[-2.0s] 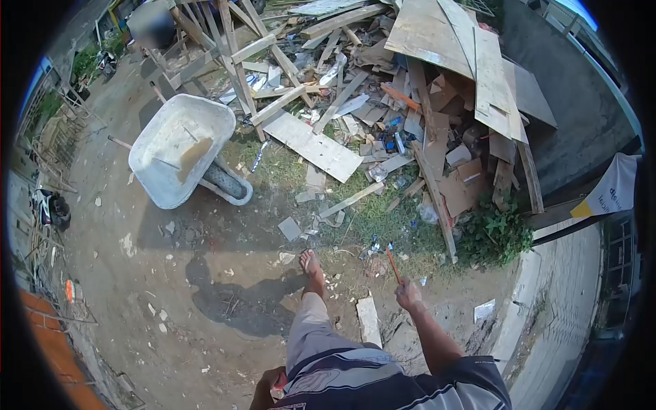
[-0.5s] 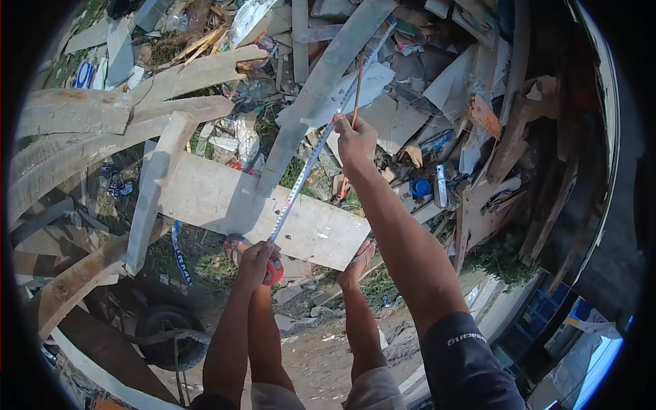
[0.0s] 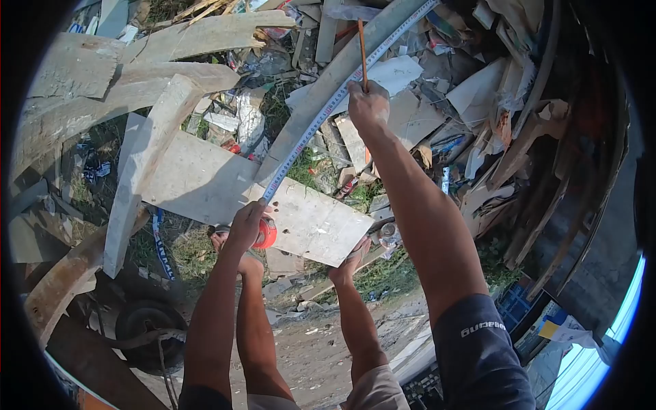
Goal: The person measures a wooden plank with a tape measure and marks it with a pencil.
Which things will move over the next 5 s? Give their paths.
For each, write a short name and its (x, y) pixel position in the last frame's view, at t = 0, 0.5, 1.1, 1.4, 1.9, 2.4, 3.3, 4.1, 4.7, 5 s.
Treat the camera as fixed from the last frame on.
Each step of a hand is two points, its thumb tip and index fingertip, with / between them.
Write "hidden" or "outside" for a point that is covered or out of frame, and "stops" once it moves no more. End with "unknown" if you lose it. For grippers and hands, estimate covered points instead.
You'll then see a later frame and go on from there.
red tape measure: (263, 233) (258, 234) (262, 230) (262, 229) (249, 274) (260, 329) (296, 357) (307, 384) (388, 375) (393, 342)
long orange pencil: (365, 82) (354, 98) (351, 98) (353, 96) (353, 102) (361, 207) (358, 237) (348, 291) (413, 311) (416, 313)
narrow cement-stained wooden plank: (328, 84) (328, 84) (328, 84) (328, 84) (333, 73) (335, 168) (304, 220) stops
left hand: (262, 201)/(268, 213) (258, 205)/(259, 218) (259, 203)/(263, 214) (258, 203)/(261, 214) (245, 239)/(255, 254) (250, 296)/(264, 300) (283, 326)/(295, 329) (320, 339)/(317, 326) (408, 343)/(403, 336) (407, 324)/(399, 312)
right hand: (352, 82)/(356, 90) (334, 95)/(342, 99) (334, 93)/(340, 101) (333, 93)/(338, 98) (337, 85)/(330, 92) (341, 203)/(337, 203) (359, 246)/(365, 244) (354, 300)/(353, 295) (414, 318)/(407, 315) (416, 325)/(408, 326)

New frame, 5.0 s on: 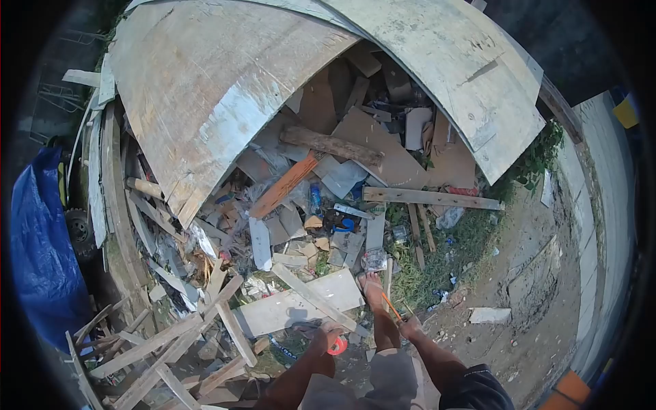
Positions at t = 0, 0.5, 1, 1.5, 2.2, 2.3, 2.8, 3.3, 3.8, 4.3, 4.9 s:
red tape measure: (336, 344) (343, 306) (343, 298) (342, 312) (348, 320) (349, 325) (358, 358) (369, 349) (359, 352) outside outside
long orange pencil: (395, 311) (394, 323) (396, 320) (403, 322) (403, 321) (403, 321) (403, 320) (390, 319) (375, 318) (293, 375) outside
narrow cement-stained wooden plank: (319, 301) (319, 301) (319, 301) (319, 301) (319, 301) (319, 301) (319, 301) (319, 301) (303, 312) (278, 399) outside
left hand: (341, 331)/(337, 325) (352, 289)/(345, 293) (351, 281)/(346, 282) (351, 298)/(347, 298) (355, 305)/(351, 304) (354, 310)/(351, 309) (355, 348)/(354, 347) (363, 340)/(354, 340) (354, 339)/(351, 336) outside/(302, 400) outside
right hand: (396, 320)/(400, 323) (395, 333)/(397, 337) (398, 330)/(400, 335) (402, 321)/(402, 326) (404, 321)/(408, 322) (407, 323)/(414, 325) (411, 327)/(415, 330) (398, 310)/(405, 309) (374, 322)/(383, 322) (300, 381)/(299, 377) outside

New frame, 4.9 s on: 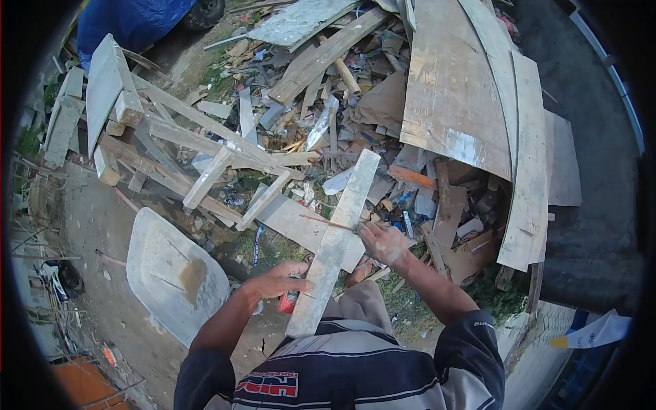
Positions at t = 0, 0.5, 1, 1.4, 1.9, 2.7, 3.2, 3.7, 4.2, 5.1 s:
red tape measure: (287, 302) (258, 307) (268, 303) (286, 248) (290, 264) (285, 268) (293, 259) (284, 208) (236, 168) (258, 311)
long orange pencil: (348, 229) (340, 239) (401, 203) (381, 191) (353, 234) (419, 192) (381, 208) (346, 230) hidden hidden
narrow cement-stained wooden plank: (334, 244) (321, 250) (344, 246) (335, 223) (331, 238) (331, 234) (336, 230) (318, 182) (317, 30) outside
left hand: (310, 288)/(320, 280) (281, 303)/(292, 294) (297, 303)/(306, 290) (323, 245)/(316, 225) (326, 261)/(328, 254) (328, 258)/(336, 251) (332, 251)/(339, 247) (321, 189)/(324, 185) (226, 117)/(250, 103) (232, 286)/(244, 294)
right hand: (368, 238)/(361, 230) (358, 250)/(353, 242) (390, 196)/(383, 204) (367, 189)/(363, 195) (360, 242)/(362, 236) (415, 207)/(417, 201) (399, 213)/(402, 210) (350, 220)/(337, 228) (328, 215)/(327, 191) (262, 25)/(262, 5)

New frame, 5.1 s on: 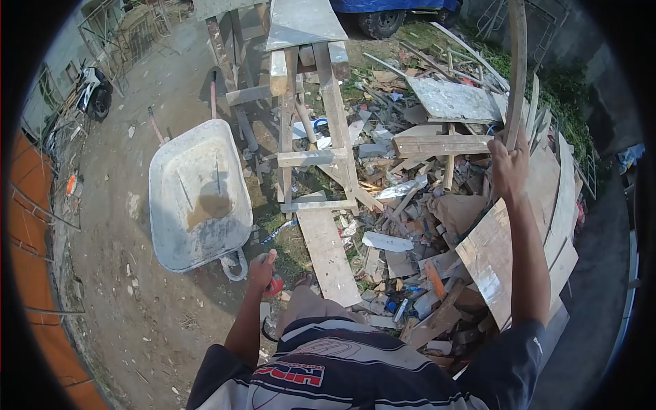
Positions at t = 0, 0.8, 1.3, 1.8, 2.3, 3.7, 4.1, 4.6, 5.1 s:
red tape measure: (274, 286) (284, 289) (288, 297) (289, 299) (282, 301) (351, 277) (369, 293) (340, 280) (334, 274)
long orange pencil: hidden hidden (483, 159) (485, 147) hidden (451, 330) (459, 343) (489, 333) (457, 325)
narrow cement-stained wooden plank: (518, 67) (486, 82) (427, 81) (440, 92) (539, 96) (389, 268) (410, 283) (402, 277) (394, 261)
left hand: (273, 251)/(273, 264) (283, 257)/(284, 267) (289, 266)/(289, 276) (291, 269)/(288, 280) (283, 270)/(279, 282) (365, 242)/(371, 257) (389, 261)/(393, 275) (354, 243)/(357, 254) (346, 238)/(351, 242)
right hand: (496, 142)/(501, 128) (512, 190)/(525, 149) (490, 188)/(496, 154) (496, 175)/(495, 140) (516, 136)/(514, 132) (441, 335)/(453, 308) (451, 339)/(457, 329) (487, 336)/(483, 337) (461, 306)/(457, 303)

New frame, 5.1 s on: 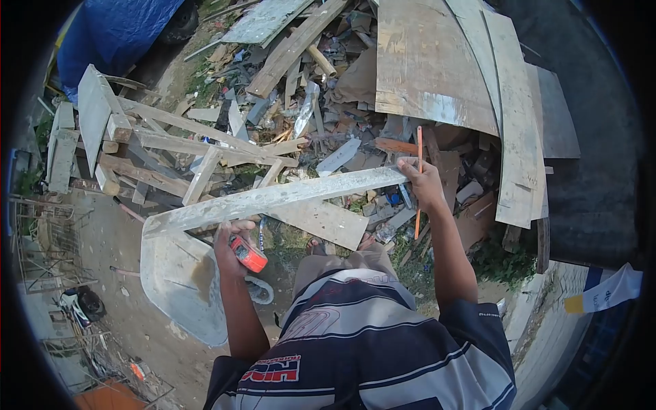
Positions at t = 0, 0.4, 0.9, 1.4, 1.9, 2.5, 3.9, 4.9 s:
red tape measure: (248, 254) (258, 237) (278, 241) (280, 245) (278, 247) (272, 244) hidden (270, 295)
long orange pencil: (419, 182) (402, 206) (384, 211) (347, 204) (298, 225) (348, 182) hidden (301, 205)
narrow cement-stained wooden plank: (277, 197) (263, 206) (264, 210) (252, 219) (256, 220) (245, 219) (261, 203) (239, 192)
left hand: (222, 223)/(238, 217) (239, 208)/(251, 206) (254, 209)/(260, 208) (259, 214)/(263, 212) (251, 216)/(253, 213) (243, 215)/(245, 214) (274, 223)/(260, 201) (257, 273)/(250, 273)
right hand: (401, 163)/(399, 162) (376, 184)/(386, 202) (376, 209)/(377, 208) (355, 219)/(354, 212) (313, 244)/(296, 220) (348, 194)/(345, 180) (316, 252)/(329, 216) (302, 221)/(302, 195)

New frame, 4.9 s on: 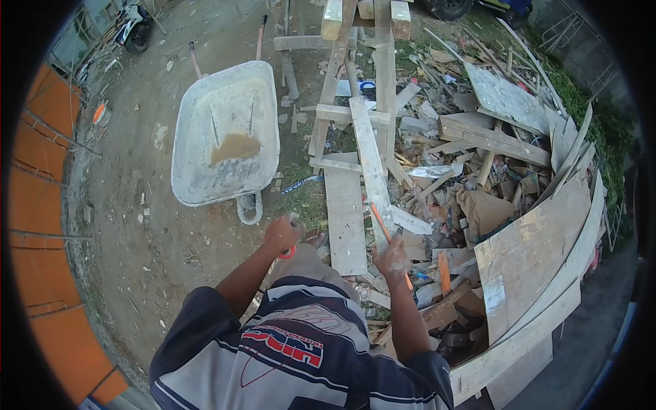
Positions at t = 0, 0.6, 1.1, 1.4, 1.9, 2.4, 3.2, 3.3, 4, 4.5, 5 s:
red tape measure: (287, 251) (289, 253) (290, 259) (291, 262) (289, 260) (294, 257) (296, 250) (298, 242) (297, 234) (297, 227) (359, 239)
long orange pencil: (391, 242) (386, 250) (390, 248) (397, 243) (398, 242) (405, 240) (394, 252) (397, 261) (423, 290) (435, 295) (397, 270)
narrow cement-stained wooden plank: (373, 174) (370, 169) (375, 172) (433, 128) (406, 134) (412, 140) (378, 178) (377, 188) (376, 258) (363, 192) (410, 189)
left hand: (303, 228)/(295, 219) (303, 222)/(297, 217) (301, 229)/(295, 226) (303, 235)/(297, 231) (301, 233)/(296, 230) (307, 230)/(302, 228) (313, 221)/(308, 215) (313, 216)/(309, 203) (339, 228)/(336, 217) (333, 229)/(320, 227) (396, 227)/(392, 229)
right hand: (377, 249)/(399, 238) (376, 254)/(400, 238) (380, 254)/(406, 237) (388, 240)/(422, 221) (389, 241)/(422, 223) (398, 237)/(429, 220) (389, 260)/(415, 236) (389, 269)/(414, 245) (429, 297)/(431, 301) (429, 299)/(432, 299) (405, 264)/(394, 265)

